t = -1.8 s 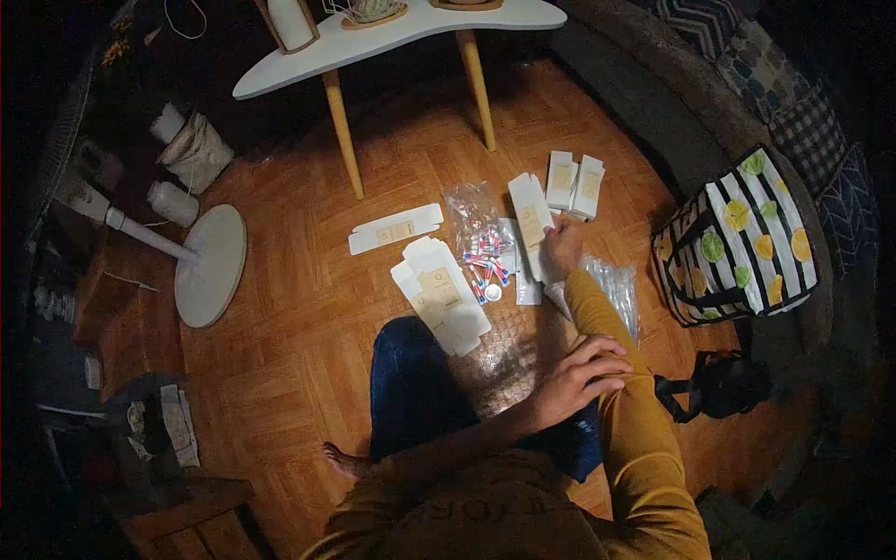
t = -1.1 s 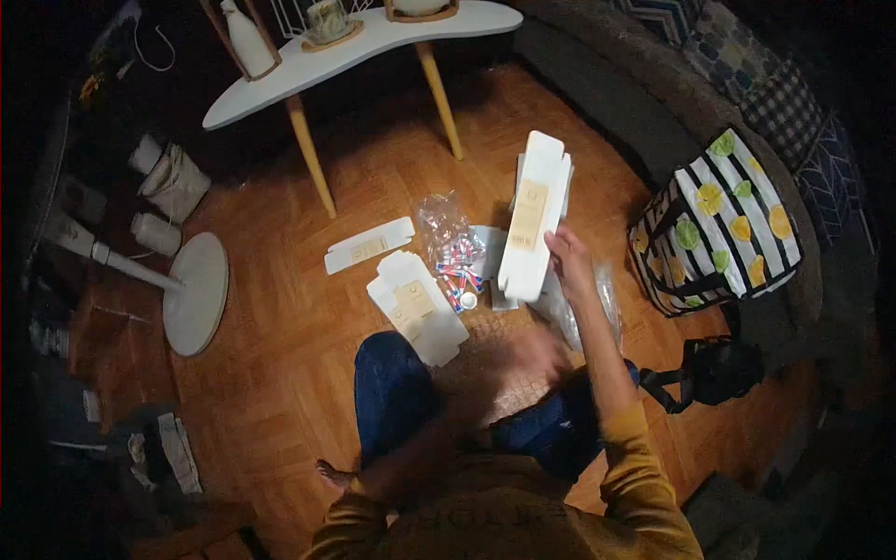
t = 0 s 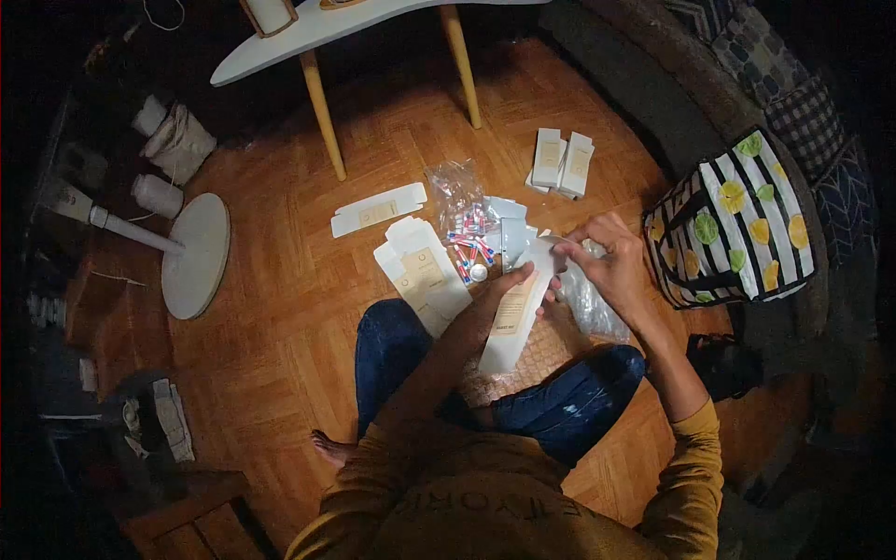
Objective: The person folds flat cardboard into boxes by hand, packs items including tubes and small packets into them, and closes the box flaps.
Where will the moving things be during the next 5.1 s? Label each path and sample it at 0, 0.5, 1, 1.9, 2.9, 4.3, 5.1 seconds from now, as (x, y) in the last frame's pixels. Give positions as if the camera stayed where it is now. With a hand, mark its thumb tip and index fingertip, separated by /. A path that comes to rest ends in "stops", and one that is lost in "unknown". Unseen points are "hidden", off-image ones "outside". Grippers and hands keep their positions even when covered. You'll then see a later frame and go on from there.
white cardboard box with tan label: (515, 308) (538, 335) (527, 287) (510, 293) (532, 389) (537, 404) (534, 409)
left hand: (530, 268)/(551, 275) (560, 321)/(574, 308) (507, 259)/(514, 267) (486, 287)/(489, 287) (537, 341)/(534, 331) (548, 362)/(570, 374) (540, 354)/(566, 366)
right hand: (568, 248)/(575, 233) (558, 289)/(553, 292) (534, 309)/(521, 308) (528, 350)/(529, 353) (550, 334)/(543, 330) (558, 346)/(556, 341) (553, 358)/(546, 347)

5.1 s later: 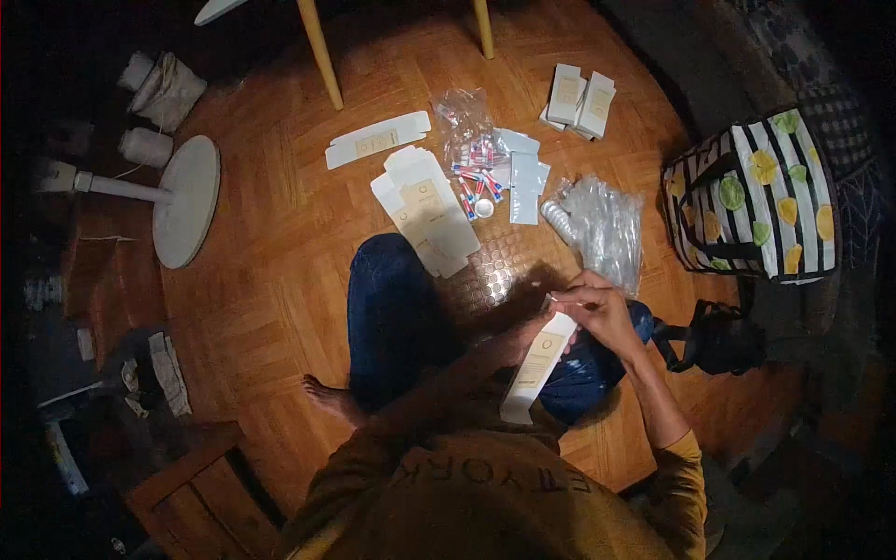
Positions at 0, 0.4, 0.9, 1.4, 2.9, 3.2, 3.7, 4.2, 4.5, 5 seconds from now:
white cardboard box with tan label: (538, 364) (551, 236) (462, 221) (499, 240) (496, 281) (504, 265) (503, 251) (468, 233) (459, 230) (475, 241)
small round white container: (484, 207) (484, 207) (494, 217) (504, 227) hidden hidden hidden hidden hidden hidden
small silvery white packet: (524, 204) (524, 204) (524, 204) (524, 204) (572, 217) (519, 237) (509, 229) hidden hidden hidden
small red, white and blue tube: hidden hidden hidden hidden hidden hidden hidden hidden (476, 178) (499, 181)
left hand: (549, 304)/(575, 320) (492, 259)/(504, 236) (485, 239)/(445, 218) (510, 255)/(477, 230) (504, 161)/(483, 133) (516, 287)/(484, 243) (517, 275)/(484, 239) (491, 254)/(452, 217) (483, 250)/(435, 217) (490, 271)/(452, 226)
right hand: (563, 311)/(557, 297) (575, 235)/(568, 230) (492, 208)/(485, 199) (509, 195)/(510, 192) (585, 208)/(584, 208) (523, 220)/(517, 217) (501, 230)/(500, 223) (490, 225)/(476, 228) (473, 182)/(483, 175) (500, 189)/(503, 185)

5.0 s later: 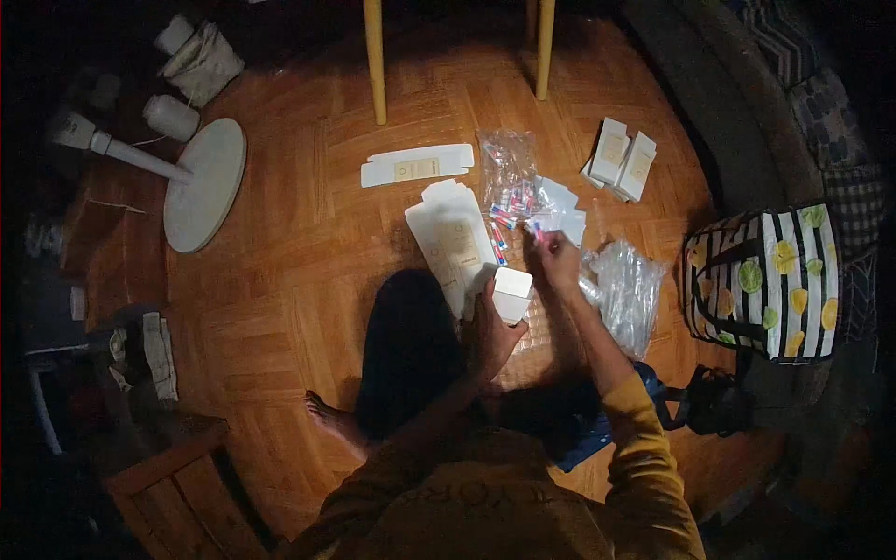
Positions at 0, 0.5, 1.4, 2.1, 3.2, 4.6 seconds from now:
white cardboard box with tan label: (511, 297) (561, 319) (566, 312) (571, 371) (561, 408) (558, 434)
left hand: (518, 326)/(490, 277) (561, 342)/(547, 292) (566, 340)/(543, 288) (581, 380)/(581, 306) (577, 386)/(553, 339) (571, 376)/(576, 368)
right hand: (539, 244)/(542, 239) (596, 314)/(590, 305) (715, 246)/(721, 237) (579, 368)/(589, 358) (580, 353)/(583, 356) (593, 383)/(587, 373)

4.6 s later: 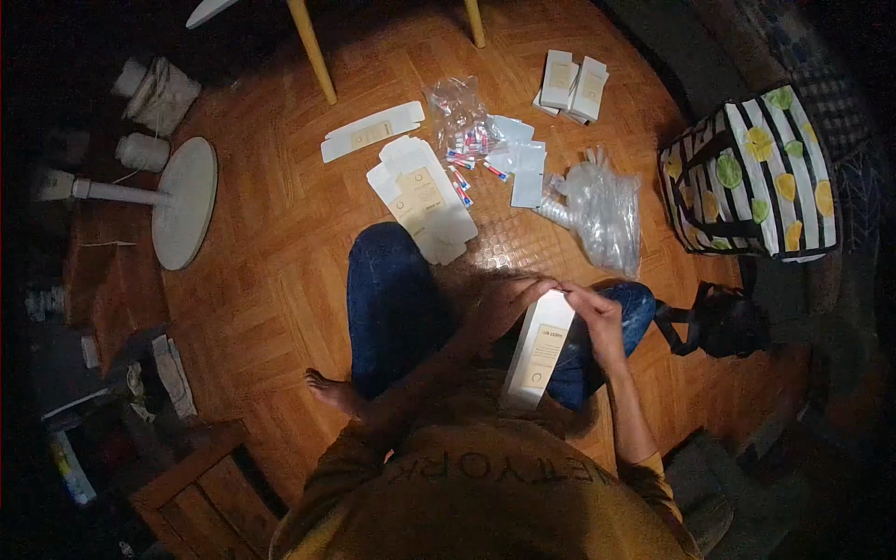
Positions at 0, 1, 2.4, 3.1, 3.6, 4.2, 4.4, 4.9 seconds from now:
white cardboard box with tan label: (539, 353) (545, 356) (476, 139) (555, 64) (558, 72) stops
small silvery white packet: (526, 189) (526, 189) (526, 189) (526, 189) (533, 166) (556, 286) (559, 267) (510, 225)
small silvery white packet: hidden hidden hidden hidden hidden (507, 274) (467, 224) (485, 198)
left hand: (545, 291)/(551, 285) (563, 299)/(566, 292) (433, 112)/(428, 103) (461, 191)/(437, 172) (477, 150)/(474, 132) (507, 265)/(513, 251) (459, 205)/(458, 209) (459, 209)/(408, 191)
right hand: (571, 297)/(565, 288) (585, 305)/(578, 296) (498, 180)/(495, 126) (540, 78)/(558, 61) (533, 192)/(543, 186) (561, 267)/(559, 265) (566, 250)/(567, 253) (597, 174)/(608, 170)

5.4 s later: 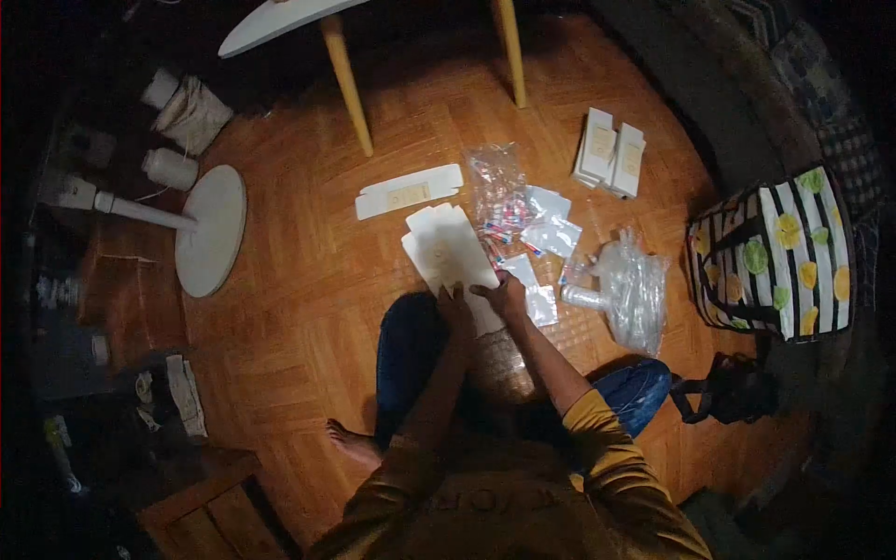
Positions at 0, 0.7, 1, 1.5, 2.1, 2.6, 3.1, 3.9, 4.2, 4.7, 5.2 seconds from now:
white cardboard box with tan label: (456, 263) (466, 270) (465, 266) (465, 268) (466, 263) (543, 338) (557, 349) (559, 359) (544, 317) (557, 339) (564, 401)
left hand: (456, 281)/(445, 278) (478, 297)/(457, 290) (479, 303)/(462, 299) (479, 299)/(467, 290) (496, 289)/(480, 283) (550, 370)/(569, 335) (580, 343)/(600, 335) (585, 341)/(594, 344) (558, 291)/(553, 291) (550, 280)/(562, 284) (584, 361)/(581, 339)
right hand: (477, 284)/(484, 279) (495, 295)/(501, 295) (485, 313)/(500, 300) (490, 297)/(495, 300) (503, 298)/(501, 294) (591, 299)/(602, 278) (612, 321)/(619, 293) (625, 314)/(627, 289) (563, 355)/(556, 350) (554, 407)/(552, 412) (597, 361)/(615, 343)

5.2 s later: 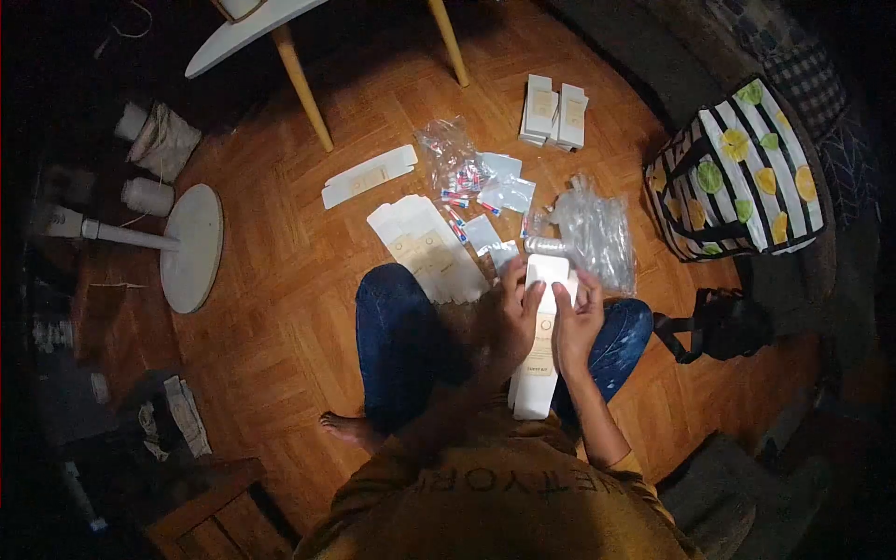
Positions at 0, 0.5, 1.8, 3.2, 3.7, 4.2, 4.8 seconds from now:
white cardboard box with tan label: (539, 340) (539, 354) (538, 364) (492, 257) (499, 259) (498, 265) (489, 256)
small silvery white packet: (505, 256) (505, 256) (505, 256) (517, 224) (502, 226) hidden hidden
left hand: (541, 284)/(535, 265) (544, 305)/(544, 298) (559, 347)/(571, 340) (507, 280)/(472, 248) (512, 281)/(477, 245) (511, 287)/(475, 257) (508, 275)/(470, 246)
right hand: (559, 287)/(575, 269) (574, 291)/(567, 292) (566, 313)/(558, 302) (536, 216)/(539, 212) (513, 234)/(512, 226) (521, 215)/(525, 209) (504, 247)/(505, 241)

